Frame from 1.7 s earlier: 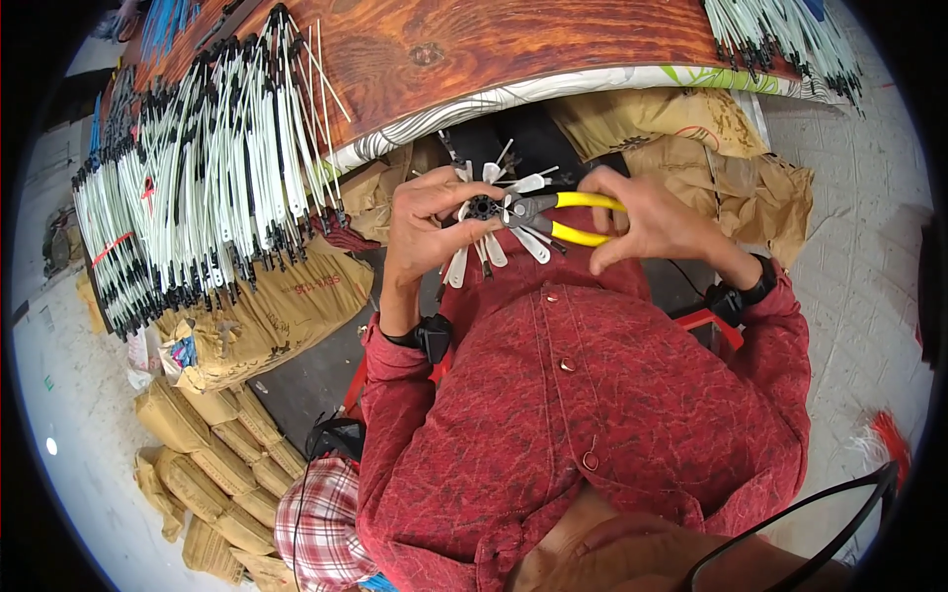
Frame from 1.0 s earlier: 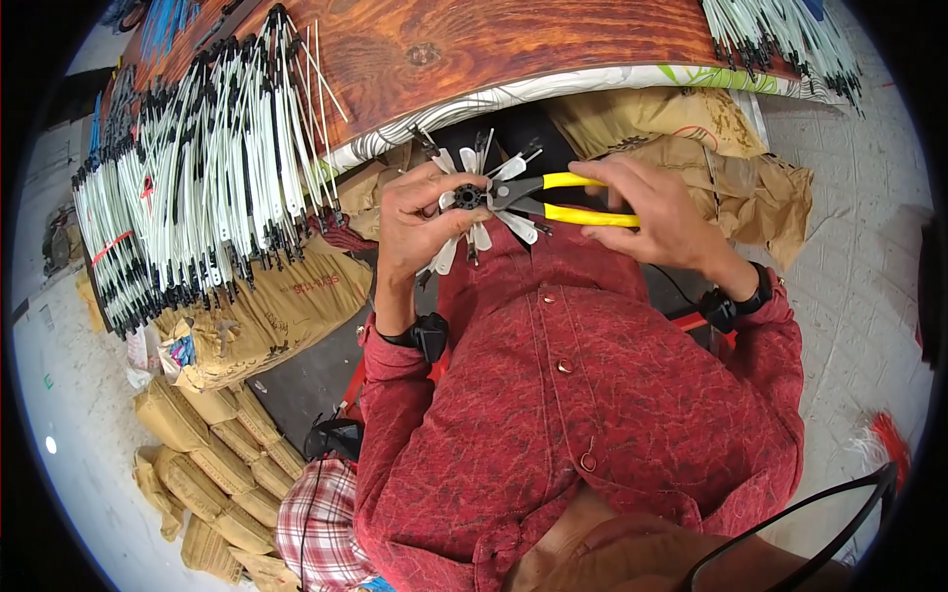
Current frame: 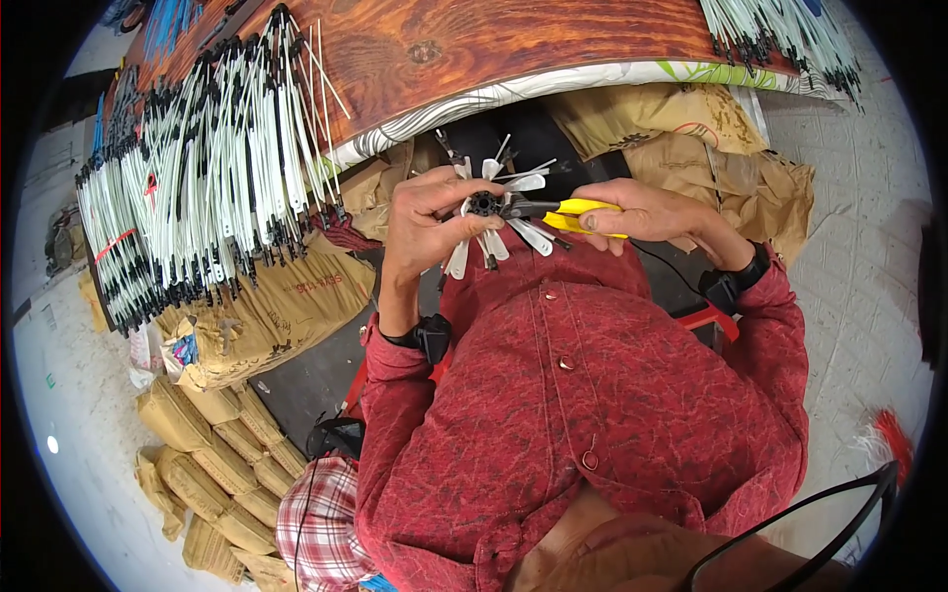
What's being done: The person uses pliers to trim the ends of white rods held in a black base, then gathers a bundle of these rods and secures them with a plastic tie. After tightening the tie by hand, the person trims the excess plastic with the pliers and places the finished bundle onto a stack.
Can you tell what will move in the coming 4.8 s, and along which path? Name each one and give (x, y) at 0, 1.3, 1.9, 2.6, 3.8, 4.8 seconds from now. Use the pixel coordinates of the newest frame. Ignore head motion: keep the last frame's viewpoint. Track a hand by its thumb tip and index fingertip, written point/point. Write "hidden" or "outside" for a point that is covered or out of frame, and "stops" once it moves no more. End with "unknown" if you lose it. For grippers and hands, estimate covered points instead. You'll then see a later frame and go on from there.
yellow-handled pliers: (563, 215) (585, 116) (589, 24) stops
white rod assembly with black hub: (486, 207) (466, 197) (339, 163) (531, 58) (295, 87) (286, 120)
bunch of white rod assemblies: (246, 155) (246, 155) (246, 155) (246, 155) (246, 155) (253, 136)
left hand: (496, 224)/(492, 188) (477, 218)/(469, 182) (330, 262)/(303, 212) (286, 195)/(287, 164) (185, 217)/(175, 202) (183, 155)/(172, 128)
right hand: (582, 219)/(580, 235) (587, 149)/(585, 118) (552, 102)/(544, 58) (546, 35)/(515, 28) (331, 84)/(336, 69) (282, 133)/(315, 142)

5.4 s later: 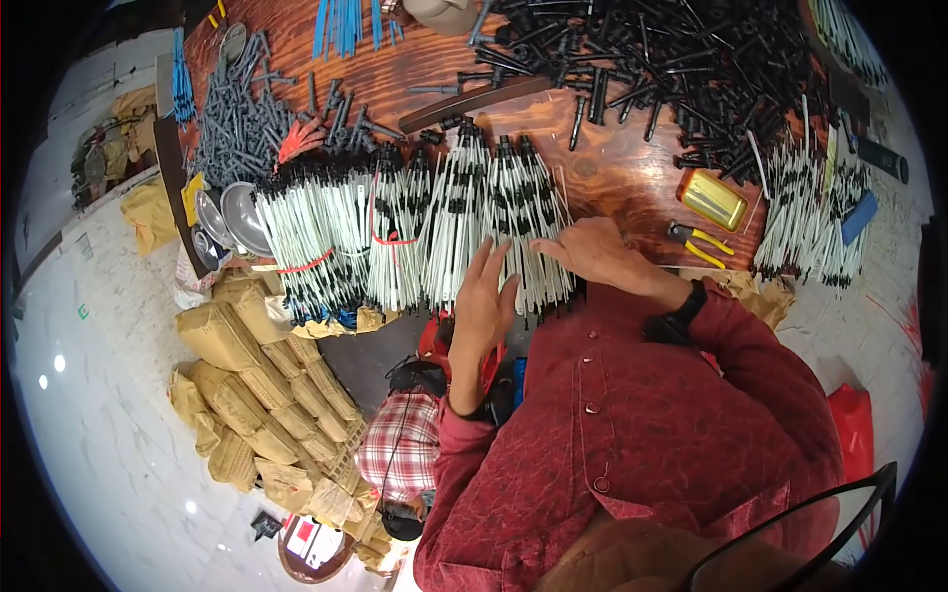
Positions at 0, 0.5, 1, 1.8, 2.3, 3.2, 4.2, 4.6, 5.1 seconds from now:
bunch of white rod assemblies: (496, 222) (508, 229) (511, 232) (527, 234) (535, 242) (552, 229) (527, 243) stops
red-tied bundle of white rods: (301, 256) (301, 256) (301, 256) (301, 256) (301, 256) (301, 256) (308, 265) (278, 278) (277, 285)
left hand: (507, 271)/(497, 239) (483, 259)/(471, 240) (463, 266)/(453, 257) (544, 275)/(503, 239) (481, 243)/(476, 229) (485, 193)/(479, 186) (322, 252)/(263, 257) (294, 281)/(242, 273) (289, 285)/(236, 275)
right hand: (541, 248)/(566, 241) (528, 237)/(516, 217) (542, 238)/(524, 218) (556, 221)/(545, 207) (526, 221)/(511, 213) (529, 224)/(518, 217) (529, 206)/(517, 200) stops

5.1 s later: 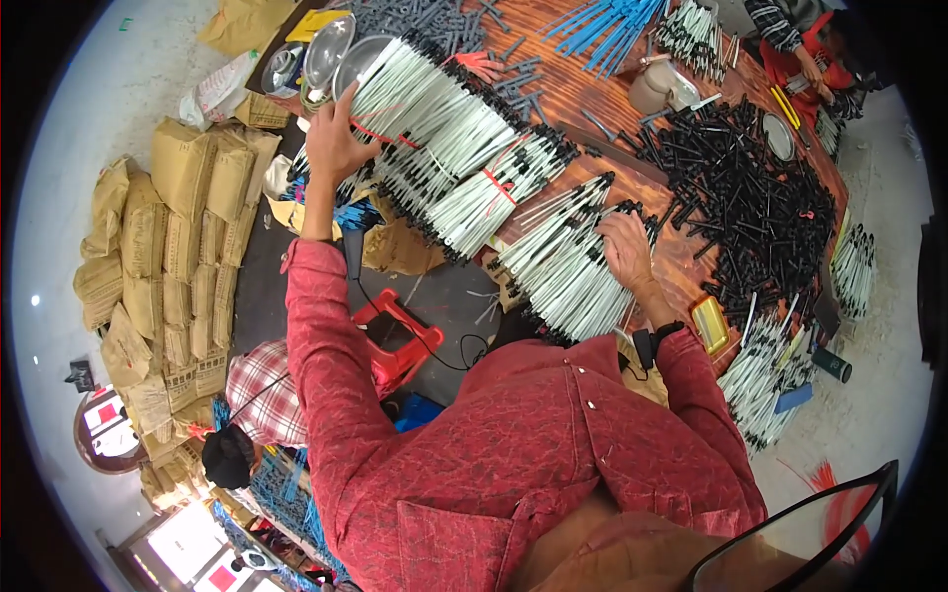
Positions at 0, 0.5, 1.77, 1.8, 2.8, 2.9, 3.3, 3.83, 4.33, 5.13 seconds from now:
bunch of white rod assemblies: (578, 263) (576, 263) (586, 262) (588, 262) (576, 239) (563, 225) (574, 211) (555, 224) (578, 237) (588, 257)
red-tied bundle of white rods: (382, 126) (414, 120) (427, 136) stops
left hand: (378, 141)/(356, 85) (424, 143)/(408, 90) (589, 234)/(585, 183) (593, 233)/(586, 182) (589, 241)/(584, 188) (567, 220)/(554, 174) (613, 210)/(619, 173) (543, 209)/(531, 175) (584, 240)/(554, 221) (624, 275)/(616, 265)
right hand: (609, 238)/(603, 231) (609, 239)/(602, 231) (645, 269)/(653, 266) (643, 273)/(648, 272) (710, 292)/(708, 287) (768, 349)/(764, 353) (809, 522)/(810, 523) (806, 509)/(804, 511) (813, 488)/(812, 481) (651, 364)/(652, 372)

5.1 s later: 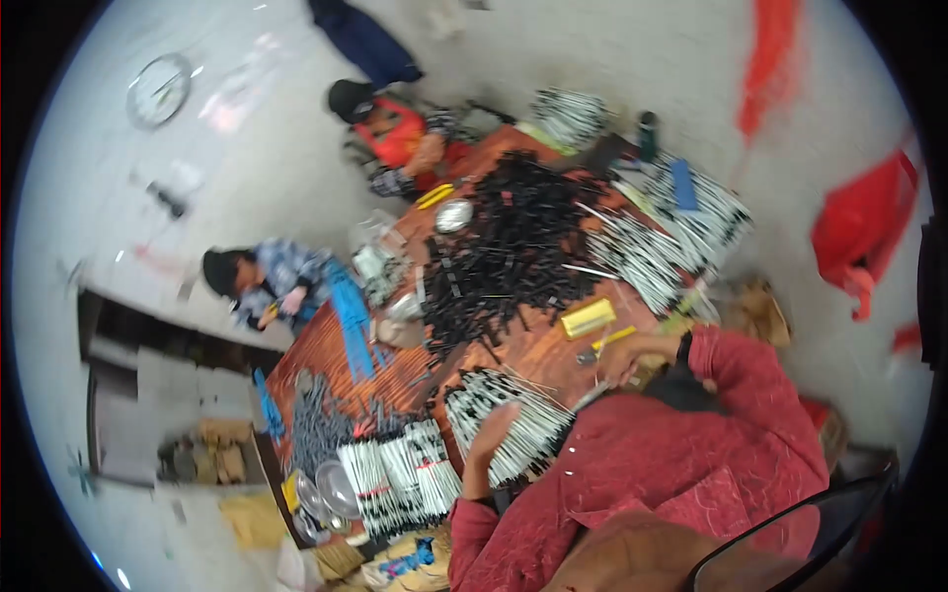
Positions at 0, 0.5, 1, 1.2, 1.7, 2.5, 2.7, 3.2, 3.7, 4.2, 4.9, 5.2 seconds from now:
bunch of white rod assemblies: (507, 420) (507, 420) (507, 420) (507, 420) (507, 420) (515, 418) (519, 418) (525, 423) (525, 428) (479, 416) (498, 410) (499, 410)
white plastic tie: hidden (500, 398) (481, 401) (490, 415) (483, 420) (507, 402) (511, 406) (519, 410) (528, 425) (508, 445) (524, 438) (526, 438)
left hand: (513, 407)/(516, 404) (488, 451)/(511, 451) (448, 450)/(449, 447) (477, 455)/(481, 455) (484, 447)/(494, 440) (469, 434)/(464, 429) (470, 434)/(467, 426) (488, 435)/(492, 434) (487, 442)/(498, 434) (440, 435)/(444, 413) (462, 422)/(465, 410) (458, 422)/(461, 410)
right hand: (611, 387)/(622, 385) (515, 349)/(518, 348) (522, 425)/(508, 417) (487, 426)/(479, 436) (486, 416)/(484, 420) (533, 373)/(542, 377) (540, 374)/(546, 375) (541, 393)/(538, 397) (539, 400)/(532, 399) (499, 377)/(488, 377) (506, 374)/(501, 376) (506, 375)/(504, 371)

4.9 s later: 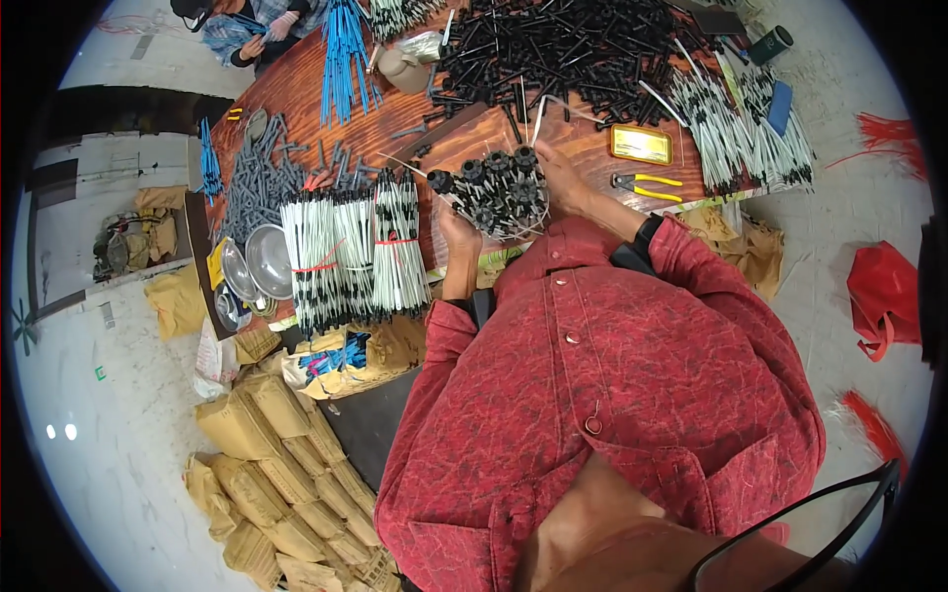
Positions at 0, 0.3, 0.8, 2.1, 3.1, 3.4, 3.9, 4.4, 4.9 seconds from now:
bunch of white rod assemblies: (496, 192) (497, 193) (499, 202) (526, 261) (538, 260) stops
white plastic tie: (518, 235) (519, 236) (519, 242) (505, 211) (520, 190) (529, 191) (525, 199) stops
left hand: (451, 193)/(459, 179) (443, 193)/(451, 179) (447, 190)/(463, 186) (516, 218)/(525, 212) (519, 203)/(532, 222) (521, 203)/(536, 219) (524, 217)/(525, 215) (520, 221)/(517, 211) (517, 213)/(515, 206)
right hand: (526, 154)/(515, 155) (528, 155)/(522, 150) (528, 158)/(516, 158) (539, 216)/(542, 213) (529, 192)/(533, 191) (534, 191)/(542, 193) (532, 198)/(540, 201) (527, 207)/(532, 213) (529, 196)/(527, 200)

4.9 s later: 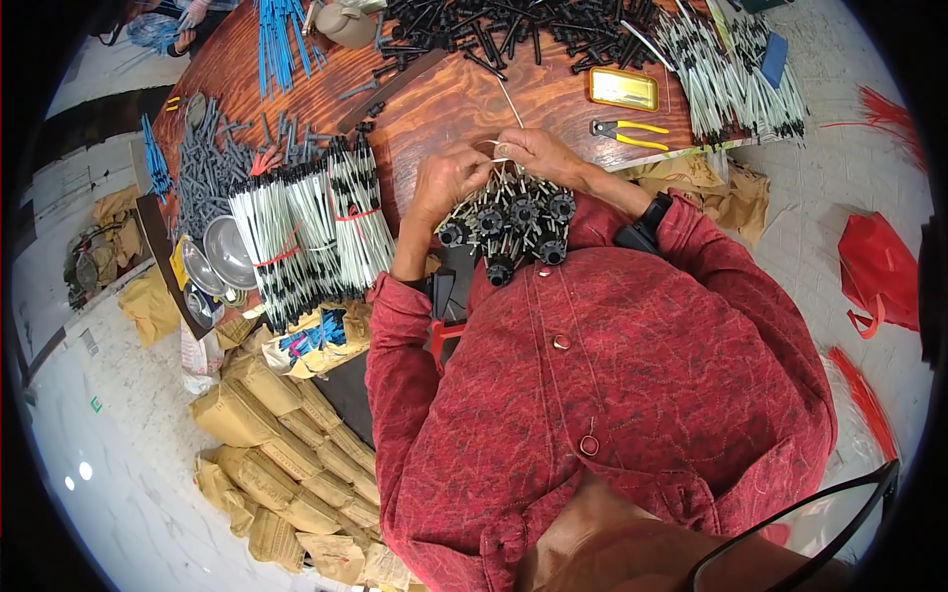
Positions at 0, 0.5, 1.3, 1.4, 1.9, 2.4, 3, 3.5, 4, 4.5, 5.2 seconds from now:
bunch of white rod assemblies: (510, 218) (508, 217) (509, 217) (511, 216) (511, 214) (509, 215) (511, 217) (509, 211) (514, 213) (513, 224) (450, 144)
white plastic tie: (498, 155) (497, 157) (495, 158) (498, 157) (501, 156) (495, 163) (487, 180) (490, 173) (493, 172) (489, 185) (444, 147)
left hand: (487, 169)/(485, 163) (487, 165)/(484, 156) (487, 164)/(479, 151) (486, 166)/(479, 151) (491, 168)/(498, 160) (457, 155)/(468, 161) (425, 185)/(429, 206) (395, 200)/(402, 223) (414, 197)/(420, 218) (439, 248)/(443, 274) (396, 126)/(409, 139)
right hand: (500, 150)/(498, 153) (501, 152)/(497, 152) (496, 153)/(489, 160) (498, 152)/(491, 160) (498, 148)/(494, 161) (500, 150)/(493, 159) (531, 149)/(525, 144) (536, 161)/(534, 158) (530, 128)/(534, 138) (561, 189)/(571, 196) (477, 172)/(487, 167)

